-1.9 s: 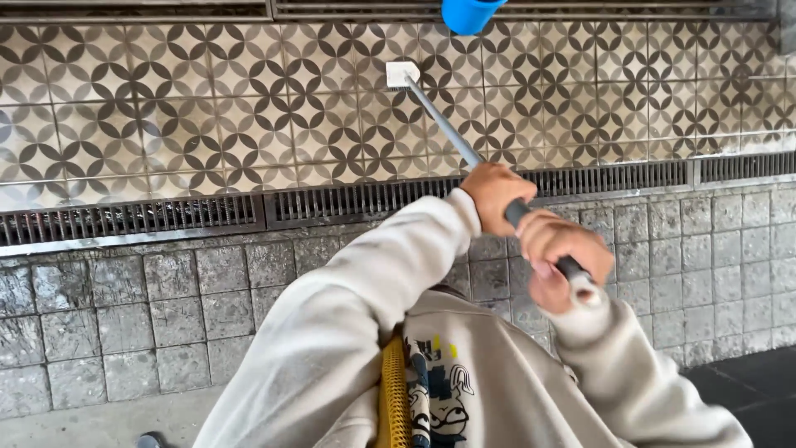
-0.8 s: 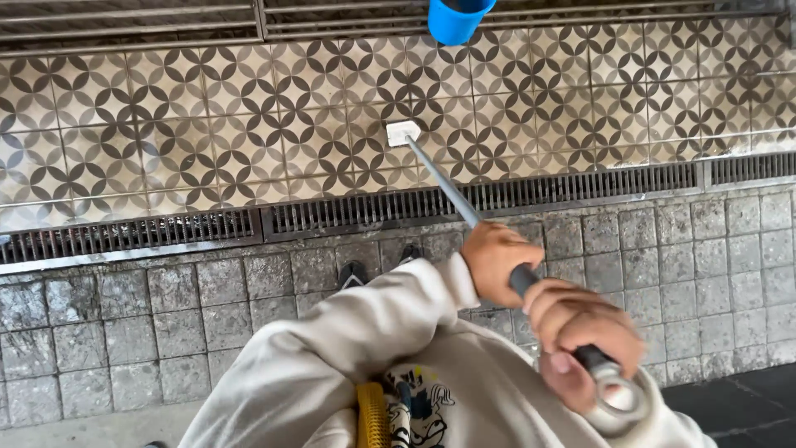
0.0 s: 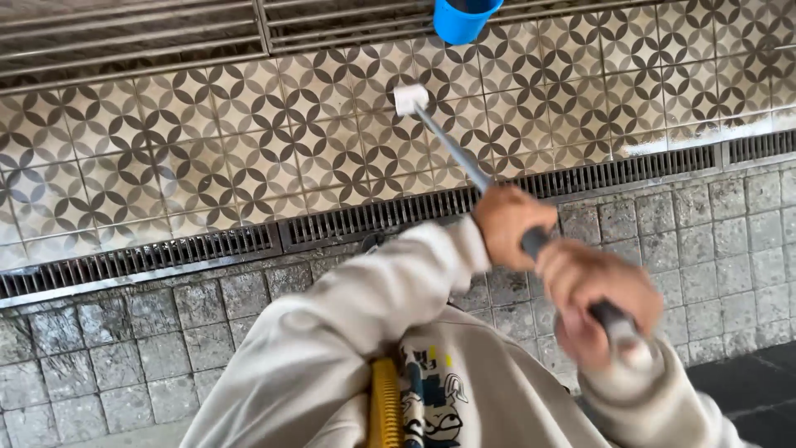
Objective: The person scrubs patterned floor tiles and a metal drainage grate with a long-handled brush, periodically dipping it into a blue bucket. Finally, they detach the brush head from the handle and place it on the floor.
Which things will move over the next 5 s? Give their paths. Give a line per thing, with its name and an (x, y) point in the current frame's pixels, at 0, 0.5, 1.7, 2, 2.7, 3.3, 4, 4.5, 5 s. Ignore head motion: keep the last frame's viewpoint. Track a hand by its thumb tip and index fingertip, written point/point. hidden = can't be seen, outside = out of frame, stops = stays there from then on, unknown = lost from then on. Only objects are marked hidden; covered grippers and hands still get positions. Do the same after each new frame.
long-handled scrub brush with grey pole and white head: (480, 179) (465, 195) (443, 189) (450, 227) (445, 187) (446, 232) (440, 194) (455, 192) (462, 214)
left hand: (549, 251)/(533, 235) (541, 280)/(526, 263) (514, 252)/(498, 235) (526, 294)/(512, 274) (519, 250)/(505, 230) (523, 298)/(510, 274) (490, 249)/(482, 237) (520, 263)/(504, 244) (526, 286)/(508, 264)
right hand: (572, 308)/(578, 314) (543, 350)/(550, 354) (517, 309)/(524, 309) (537, 364)/(546, 360) (532, 295)/(536, 300) (538, 377)/(543, 367) (493, 317)/(499, 318) (521, 325)/(526, 319) (538, 359)/(543, 358)

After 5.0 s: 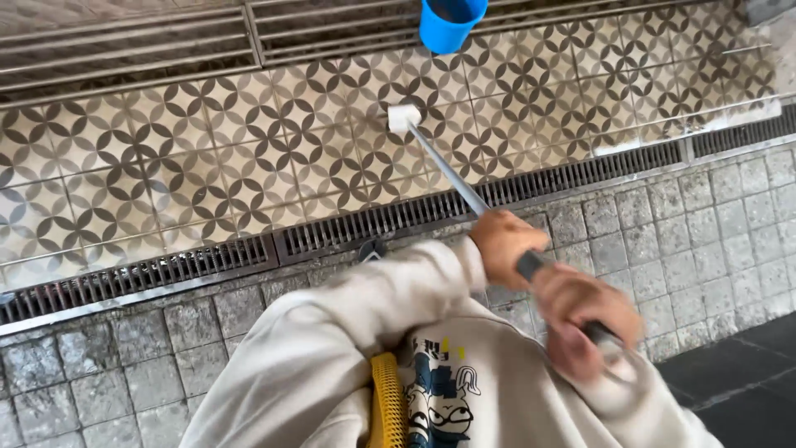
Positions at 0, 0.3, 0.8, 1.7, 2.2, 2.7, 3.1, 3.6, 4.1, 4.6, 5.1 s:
long-handled scrub brush with grey pole and white head: (478, 204) (479, 194) (483, 189) (477, 186) (463, 189) (460, 201) (458, 188) (450, 206) (455, 228) (466, 232) (491, 267)
left hand: (538, 274)/(520, 254) (534, 268)/(522, 248) (534, 260)/(523, 246) (533, 248)/(522, 231) (516, 251)/(506, 232) (536, 267)/(520, 249) (531, 245)/(520, 223) (526, 264)/(509, 252) (540, 297)/(523, 271) (538, 282)/(526, 263) (546, 330)/(538, 307)
right hand: (573, 325)/(576, 324) (553, 304)/(550, 304) (546, 300)/(546, 301) (565, 286)/(560, 288) (548, 294)/(550, 294) (575, 323)/(577, 316) (579, 283)/(580, 285) (558, 323)/(567, 322) (570, 358)/(578, 347) (597, 332)/(598, 330) (637, 446)/(628, 418)

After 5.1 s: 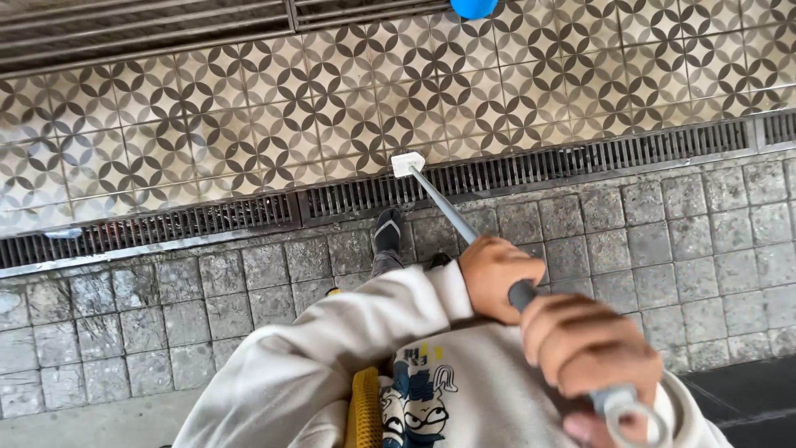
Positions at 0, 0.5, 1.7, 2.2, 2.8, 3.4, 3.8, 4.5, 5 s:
long-handled scrub brush with grey pole and white head: (469, 234) (483, 226) (425, 133) (428, 131) (449, 165) (455, 135) (437, 122) (433, 127) (430, 127)
left hand: (532, 309)/(525, 285) (541, 311)/(538, 288) (495, 215)/(481, 201) (512, 221)/(499, 206) (527, 248)/(516, 240) (522, 217)/(506, 206) (496, 200)/(489, 186) (502, 212)/(495, 200) (503, 207)/(490, 197)
right hand: (573, 407)/(575, 383) (573, 371)/(585, 371) (453, 222)/(471, 226) (466, 229)/(481, 238) (500, 256)/(504, 263) (509, 234)/(513, 239) (485, 207)/(487, 213) (478, 214)/(487, 221) (470, 198)/(484, 210)

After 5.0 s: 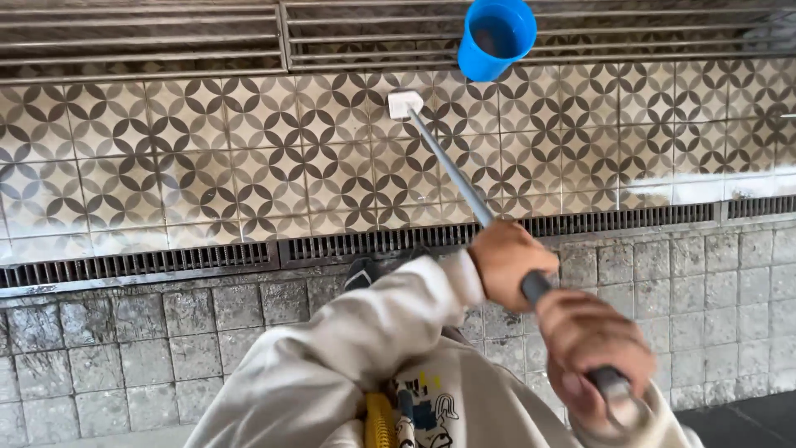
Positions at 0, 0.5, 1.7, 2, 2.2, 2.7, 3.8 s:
long-handled scrub brush with grey pole and white head: (484, 215) (470, 193) (458, 208) (457, 152) (456, 221) (464, 206) (487, 191)
left hand: (540, 288)/(528, 275) (537, 274)/(525, 258) (527, 287)/(518, 268) (533, 228)/(521, 212) (537, 303)/(521, 290) (526, 285)/(521, 270) (561, 276)/(548, 258)
right hand: (570, 364)/(572, 361) (557, 338)/(563, 331) (533, 369)/(551, 367) (546, 270)/(550, 270) (539, 379)/(555, 375) (542, 346)/(548, 337) (570, 354)/(576, 353)

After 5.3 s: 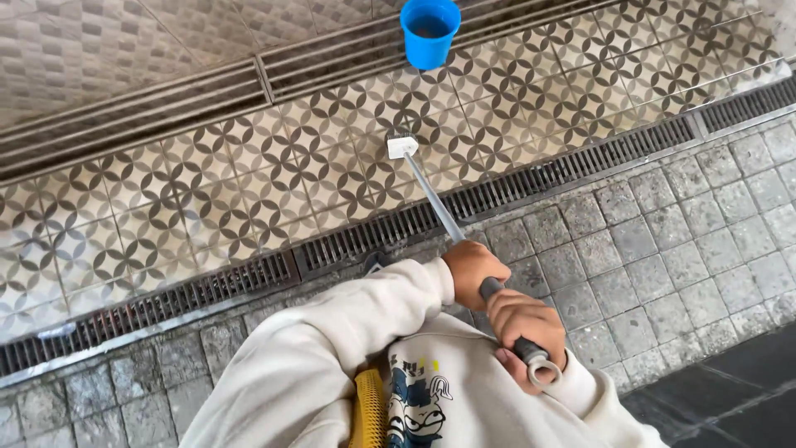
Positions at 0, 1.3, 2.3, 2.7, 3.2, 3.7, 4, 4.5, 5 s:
long-handled scrub brush with grey pole and white head: (455, 233) (441, 232) (396, 187) (396, 217) (386, 203) (369, 189) (397, 237) (385, 235) (372, 232)
left hand: (494, 299)/(488, 287) (520, 287)/(510, 270) (468, 255)/(459, 236) (482, 277)/(475, 260) (473, 262)/(460, 247) (454, 248)/(437, 235) (484, 292)/(467, 282) (462, 301)/(447, 285) (439, 292)/(427, 280)
right hand: (503, 347)/(515, 348) (532, 318)/(546, 319) (449, 277)/(459, 277) (454, 292)/(472, 292) (460, 267)/(470, 273) (422, 265)/(444, 267) (473, 340)/(487, 337) (429, 321)/(455, 328) (417, 323)/(433, 328)

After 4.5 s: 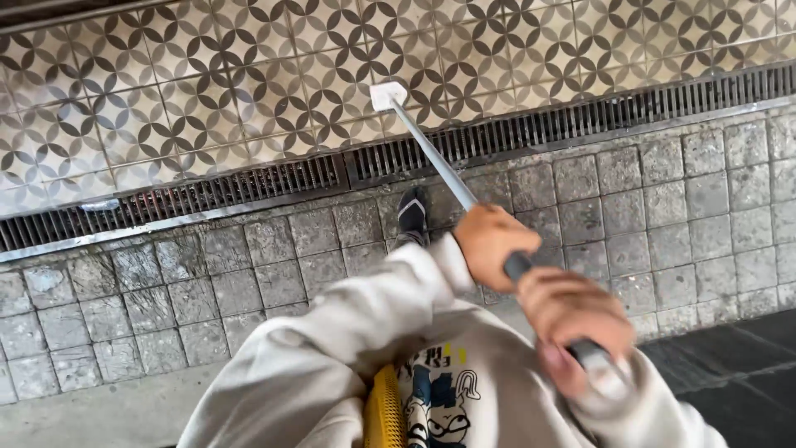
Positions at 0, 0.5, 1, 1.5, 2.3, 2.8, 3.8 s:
long-handled scrub brush with grey pole and white head: (466, 198) (448, 189) (437, 174) (428, 79) (413, 90) (437, 78) (471, 34)
left hand: (528, 276)/(515, 257) (501, 259)/(491, 245) (495, 251)/(482, 233) (505, 160)/(490, 151) (498, 187)/(484, 179) (501, 173)/(495, 158) (560, 140)/(542, 121)
right hand: (543, 343)/(560, 344) (510, 325)/(520, 326) (496, 314)/(500, 308) (493, 190)/(495, 199) (440, 212)/(468, 220) (474, 190)/(488, 198) (587, 154)/(587, 161)

